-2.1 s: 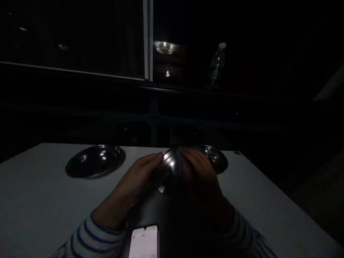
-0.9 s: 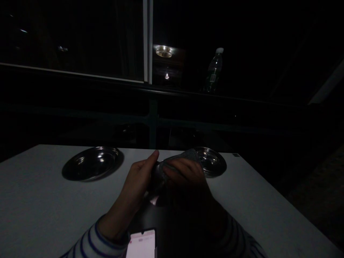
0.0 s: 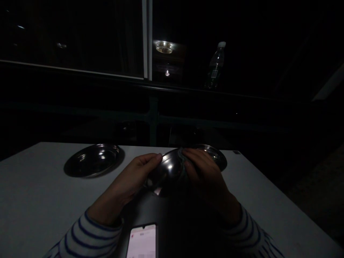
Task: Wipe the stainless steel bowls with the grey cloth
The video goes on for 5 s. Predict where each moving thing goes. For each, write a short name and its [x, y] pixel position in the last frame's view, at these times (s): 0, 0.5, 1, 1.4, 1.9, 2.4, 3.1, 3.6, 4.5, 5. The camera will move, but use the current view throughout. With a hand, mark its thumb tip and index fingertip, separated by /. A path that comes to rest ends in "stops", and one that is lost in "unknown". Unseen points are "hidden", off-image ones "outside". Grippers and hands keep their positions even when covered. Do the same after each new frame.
stainless steel bowl: [169, 172] [165, 173] [167, 174] [167, 174] [167, 172] [166, 171] [165, 169] [165, 175] [169, 179] [164, 187]
grey cloth: [184, 162] [181, 160] [182, 159] [180, 161] [180, 160] [182, 158] [180, 156] [181, 157] [179, 163] [184, 157]
left hand: [167, 156]/[169, 165] [160, 148]/[161, 162] [164, 151]/[163, 167] [162, 151]/[164, 163] [158, 148]/[160, 161] [157, 149]/[157, 162] [154, 146]/[155, 156] [160, 149]/[158, 164] [160, 149]/[162, 161] [160, 153]/[162, 165]
right hand: [187, 163]/[181, 154] [181, 169]/[175, 155] [167, 185]/[161, 170] [165, 187]/[158, 175] [175, 175]/[169, 163] [185, 164]/[178, 151] [180, 173]/[172, 159] [174, 175]/[168, 161] [183, 168]/[173, 154] [157, 188]/[151, 176]

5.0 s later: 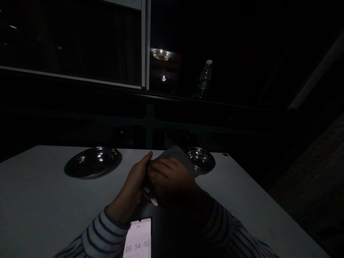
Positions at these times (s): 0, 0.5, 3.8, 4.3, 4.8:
stainless steel bowl: [159, 183] [160, 180] hidden hidden [156, 172]
grey cloth: [176, 157] [180, 173] [177, 176] [173, 178] [169, 175]
left hand: [156, 154]/[158, 165] [145, 158]/[149, 163] unknown
right hand: [153, 183]/[148, 174] [182, 169]/[175, 156] [170, 205]/[161, 196] [166, 208]/[153, 201] [160, 210]/[147, 201]

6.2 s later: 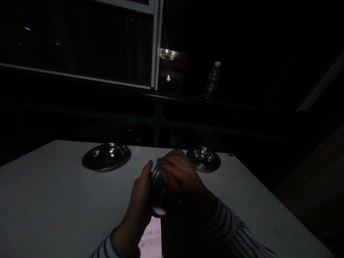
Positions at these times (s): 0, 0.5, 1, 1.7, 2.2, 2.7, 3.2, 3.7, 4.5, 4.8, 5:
stainless steel bowl: hidden [164, 173] [170, 170] [165, 163] [166, 156] [166, 150] [171, 158] [169, 161] [171, 162] [170, 162] [173, 163]
grey cloth: [176, 158] [176, 168] [175, 178] [167, 171] [197, 153] [173, 155] [174, 159] [180, 151] [184, 151] [178, 153] [181, 157]

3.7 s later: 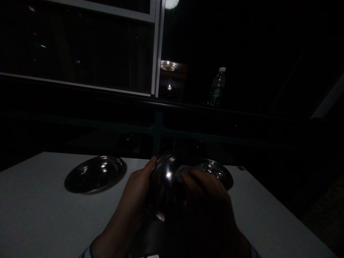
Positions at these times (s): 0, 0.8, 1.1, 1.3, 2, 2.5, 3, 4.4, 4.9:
stainless steel bowl: [170, 186] [173, 187] [171, 187] [175, 188] [174, 191] [178, 188] stops
grey cloth: [185, 173] [189, 171] [181, 175] [186, 181] [188, 171] [181, 190] [184, 183] [191, 168] [181, 180]
left hand: [158, 158]/[164, 168] [166, 162]/[168, 173] [164, 162]/[166, 174] [167, 163]/[169, 175] [164, 163]/[167, 173] [164, 163]/[167, 173] [166, 164]/[168, 175] [163, 164]/[168, 172] [164, 166]/[168, 172]
right hand: [178, 198]/[176, 183] [187, 184]/[182, 173] [176, 196]/[172, 183] [176, 197]/[172, 185] [184, 187]/[180, 177] [171, 201]/[164, 191] [173, 198]/[168, 186] [190, 183]/[183, 173] [175, 197]/[169, 184]

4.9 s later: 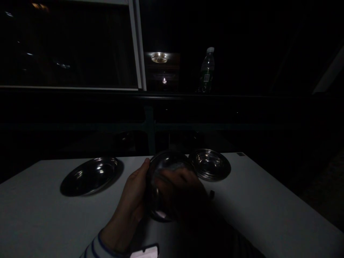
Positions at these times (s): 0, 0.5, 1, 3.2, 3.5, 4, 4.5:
stainless steel bowl: [170, 183] [162, 168] [157, 164] [151, 163] [151, 161] [153, 162] [155, 164]
grey cloth: [170, 173] [165, 180] [164, 179] [173, 165] [174, 163] [169, 177] [178, 161]
left hand: [153, 161]/[159, 167] [138, 158]/[144, 161] [131, 160]/[140, 158] [123, 157]/[130, 151] [123, 157]/[128, 152] [125, 156]/[129, 151] [125, 154]/[130, 150]
right hand: [164, 191]/[158, 179] [155, 202]/[146, 188] [156, 202]/[147, 190] [174, 183]/[165, 173] [173, 184]/[166, 173] [174, 187]/[164, 176] [180, 178]/[172, 166]

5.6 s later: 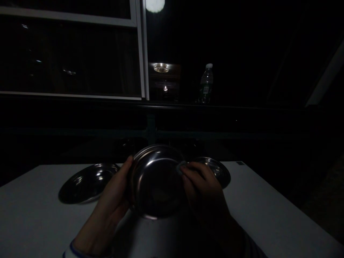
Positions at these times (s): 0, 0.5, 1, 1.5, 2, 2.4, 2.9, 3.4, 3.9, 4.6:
stainless steel bowl: [159, 182] [165, 194] [164, 197] [165, 196] [163, 188] [164, 190] [164, 188] [166, 187] [169, 189] [166, 188]
grey cloth: [182, 168] [175, 172] [170, 178] [174, 175] [188, 169] [186, 167] [184, 169] [179, 172] [174, 183] [164, 194]
left hand: [136, 161]/[141, 163] [152, 166]/[158, 174] [156, 167]/[161, 179] [155, 167]/[160, 179] [140, 164]/[146, 168] [144, 164]/[150, 170] [145, 163]/[151, 169] [148, 163]/[154, 177] [155, 167]/[161, 178] [148, 168]/[156, 173]
right hand: [186, 179]/[179, 169] [181, 182]/[174, 173] [168, 197]/[163, 184] [174, 190]/[168, 179] [193, 175]/[183, 169] [191, 179]/[182, 173] [190, 181]/[182, 172] [181, 191]/[175, 177] [169, 201]/[163, 186] [156, 212]/[148, 206]

